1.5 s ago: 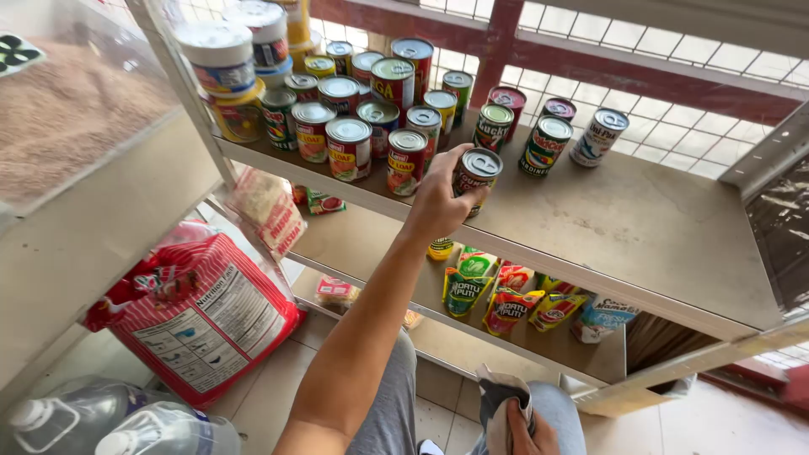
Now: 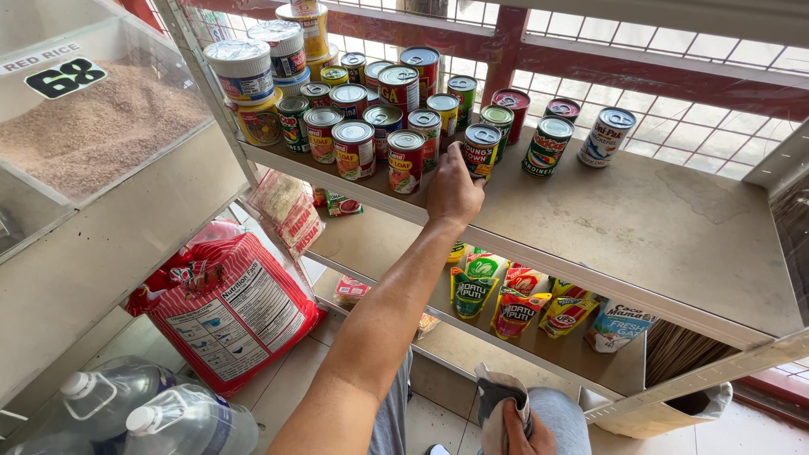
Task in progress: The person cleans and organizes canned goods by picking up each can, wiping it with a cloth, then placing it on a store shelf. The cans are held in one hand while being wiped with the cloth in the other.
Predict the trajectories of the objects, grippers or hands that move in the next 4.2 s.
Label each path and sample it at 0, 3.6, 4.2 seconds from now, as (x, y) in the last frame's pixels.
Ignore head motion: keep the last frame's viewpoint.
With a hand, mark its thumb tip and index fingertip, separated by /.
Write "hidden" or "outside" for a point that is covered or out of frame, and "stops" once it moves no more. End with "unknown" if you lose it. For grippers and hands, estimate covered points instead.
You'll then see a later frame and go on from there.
Jolly green peas can: hidden (511, 233) (508, 251)
grey and white cloth: (501, 404) hidden (479, 290)
left hand: (483, 181)/(458, 145) (500, 204)/(528, 201) (497, 216)/(524, 230)

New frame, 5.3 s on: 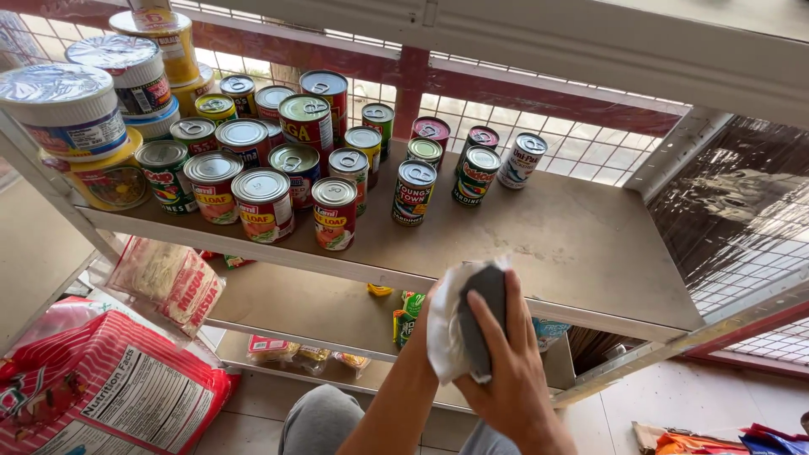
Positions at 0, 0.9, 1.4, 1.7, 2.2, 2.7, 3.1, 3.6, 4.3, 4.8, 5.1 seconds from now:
Jolly green peas can: hidden (466, 296) (467, 288) (466, 282) (464, 288) (463, 293) (475, 301) (484, 294) (480, 294) (477, 295) (463, 284)
grey and white cloth: (465, 321) (502, 344) (491, 352) (462, 337) (467, 319) (488, 311) (520, 350) (501, 371) (486, 316) (514, 338) (467, 382)
left hand: (458, 271)/(490, 270) (447, 259)/(488, 279) (447, 258)/(489, 273) (445, 260)/(485, 267) (453, 267)/(484, 264) (451, 259)/(486, 261) (455, 259)/(487, 262) (463, 264)/(497, 273) (449, 255)/(494, 258) (462, 262)/(480, 259) (434, 252)/(479, 263)
right hand: (453, 362)/(476, 295) (494, 360)/(510, 316) (500, 374)/(496, 323) (466, 373)/(466, 319) (480, 355)/(486, 288) (497, 336)/(503, 283) (500, 355)/(521, 317) (483, 370)/(503, 340) (480, 342)/(500, 289) (496, 345)/(527, 301) (471, 388)/(478, 343)

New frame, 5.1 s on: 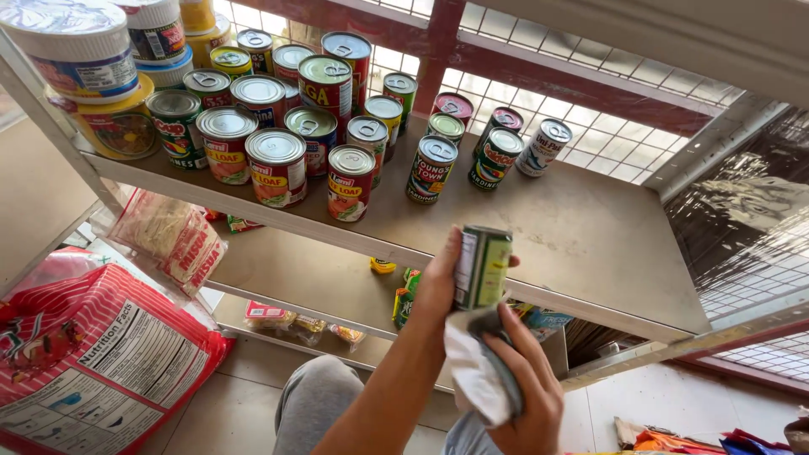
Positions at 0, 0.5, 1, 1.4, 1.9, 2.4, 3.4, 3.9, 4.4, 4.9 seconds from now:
Jolly green peas can: (482, 268) (483, 254) (488, 273) (480, 262) (494, 267) (504, 283) (520, 310) (529, 307) (530, 312) (526, 288)
grey and white cloth: (482, 367) (491, 317) (557, 306) (519, 355) (509, 361) (593, 318) (594, 346) (584, 356) (579, 358) (573, 356)
left hand: (454, 232)/(501, 247) (456, 240)/(488, 240) (459, 233)/(500, 247) (453, 222)/(500, 238) (472, 234)/(511, 244) (475, 244)/(522, 253) (515, 293)/(536, 253) (523, 315)/(539, 244) (503, 324)/(538, 254) (499, 309)/(526, 238)
right hand: (485, 373)/(498, 329) (501, 329)/(530, 282) (523, 313)/(563, 269) (518, 350)/(521, 320) (509, 357)/(519, 310) (633, 348)/(645, 291) (628, 386)/(624, 311) (617, 389)/(615, 312) (606, 387)/(599, 311) (610, 387)/(607, 316)

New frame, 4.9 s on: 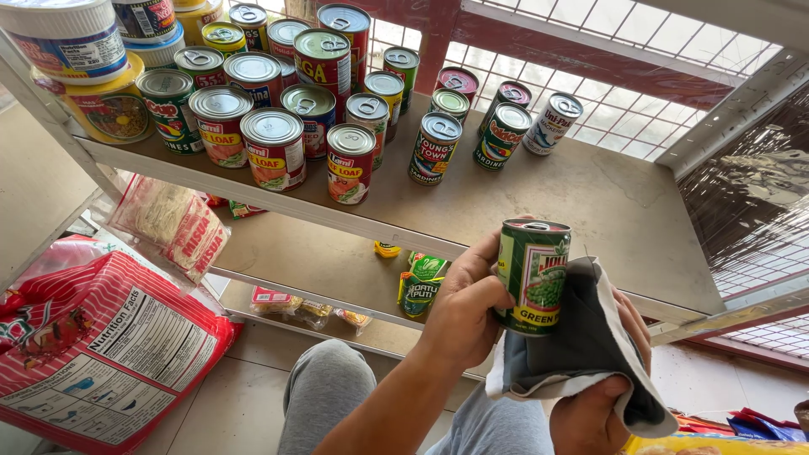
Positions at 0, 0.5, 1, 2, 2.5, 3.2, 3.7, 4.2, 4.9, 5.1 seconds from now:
Jolly green peas can: (532, 276) (540, 283) (512, 270) (496, 254) (508, 265) (494, 263) (496, 264) (501, 272) (500, 271) (496, 265)
grey and white cloth: (582, 346) (609, 315) (601, 329) (508, 335) (560, 359) (568, 345) (510, 332) (614, 314) (560, 319) (514, 366)
left hand: (503, 297)/(533, 223) (510, 304)/(541, 232) (488, 259)/(524, 218) (477, 228)/(495, 228) (469, 220)/(518, 223) (472, 232)/(501, 228) (480, 245)/(522, 229) (497, 243)/(510, 236) (471, 230)/(511, 237) (499, 243)/(503, 231)
right hand: (621, 380)/(618, 305) (630, 349)/(634, 267) (608, 343)/(620, 300) (513, 343)/(517, 302) (565, 365)/(571, 322) (588, 353)/(590, 320) (511, 347)/(524, 297) (637, 326)/(642, 274) (555, 321)/(572, 276) (512, 361)/(513, 329)

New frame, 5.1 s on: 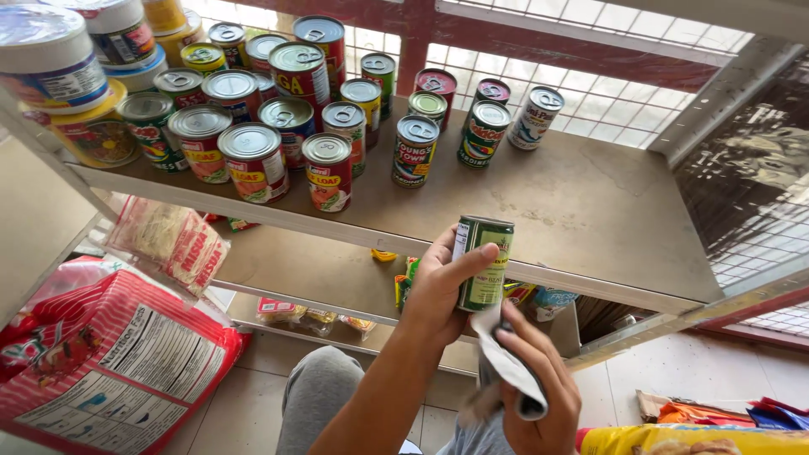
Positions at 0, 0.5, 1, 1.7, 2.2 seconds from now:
Jolly green peas can: (482, 263) (485, 252) (503, 215) (502, 202) (498, 178)
grey and white cloth: (503, 364) (461, 409) (466, 419) (478, 434) (480, 438)
left hand: (481, 241)/(488, 228) (508, 245)/(481, 210) (520, 217)/(489, 170) (516, 237)/(475, 185) (499, 211)/(470, 168)
right hand: (500, 359)/(501, 327) (468, 401)/(465, 389) (473, 402)/(469, 393) (490, 403)/(480, 411) (490, 403)/(479, 412)

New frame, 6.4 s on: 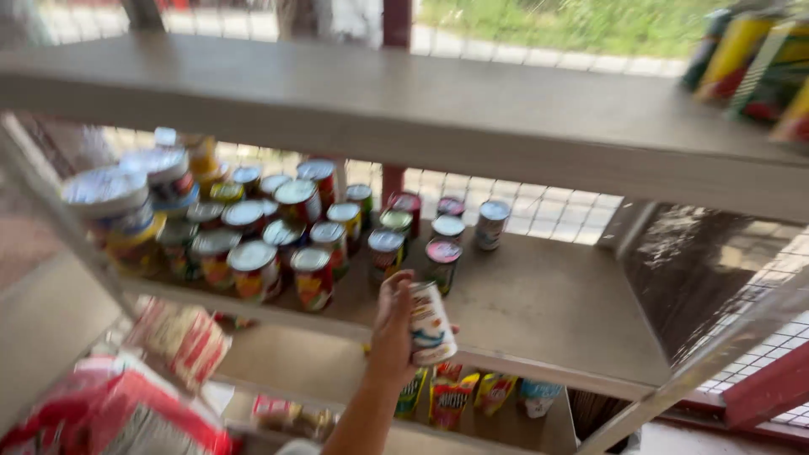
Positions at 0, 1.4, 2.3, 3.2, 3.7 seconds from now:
white Uni-Pak mackerel can: (429, 324) hidden (409, 297) (404, 307) (406, 312)
grey and white cloth: hidden (392, 307) (390, 338) (407, 339) (423, 383)
left hand: (402, 286)/(412, 273) (389, 278)/(417, 269) (389, 283)/(413, 270) (383, 284)/(420, 285) (383, 283)/(420, 289)
right hand: outside/(568, 419) (406, 335)/(404, 273) (417, 379)/(379, 331) (414, 358)/(423, 303) (446, 402)/(424, 350)

